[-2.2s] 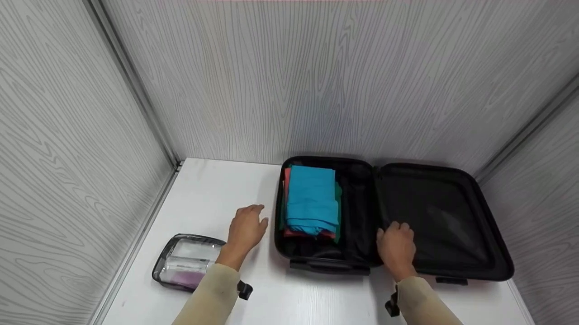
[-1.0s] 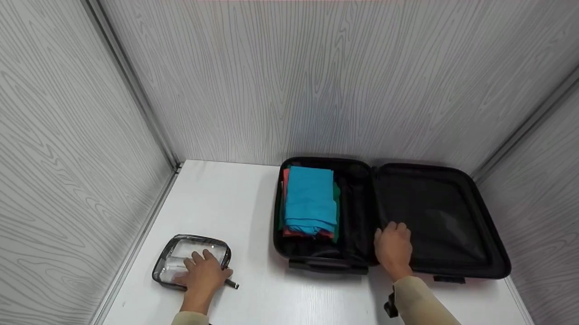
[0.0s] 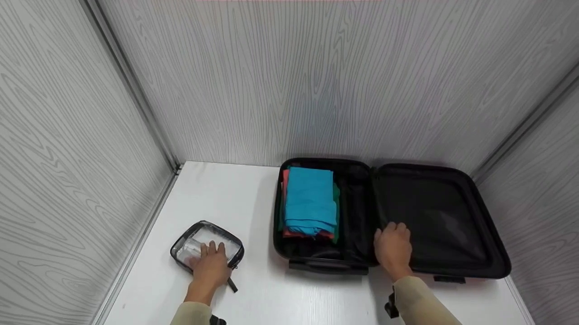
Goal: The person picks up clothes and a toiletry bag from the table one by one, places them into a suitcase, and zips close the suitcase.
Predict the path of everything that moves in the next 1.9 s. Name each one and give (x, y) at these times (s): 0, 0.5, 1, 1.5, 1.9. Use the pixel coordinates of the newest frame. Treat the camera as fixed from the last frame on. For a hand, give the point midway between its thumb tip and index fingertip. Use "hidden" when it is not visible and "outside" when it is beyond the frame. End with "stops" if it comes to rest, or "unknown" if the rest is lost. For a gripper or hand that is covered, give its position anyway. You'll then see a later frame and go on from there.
clear toiletry bag with black trim: (207, 248) (214, 242) (228, 237) stops
left hand: (221, 251) (225, 246) (234, 245) (234, 242) (219, 230)

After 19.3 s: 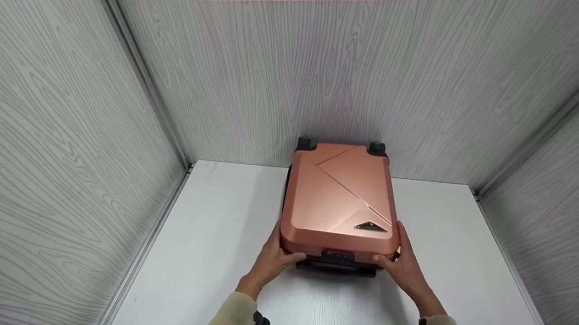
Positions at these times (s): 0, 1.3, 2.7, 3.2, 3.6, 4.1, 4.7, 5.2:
left hand: (290, 229) (291, 231) (331, 234) (334, 234) unknown
right hand: (381, 231) (376, 243) (395, 241) (396, 244) (398, 248) (398, 251) (396, 258) (395, 259)

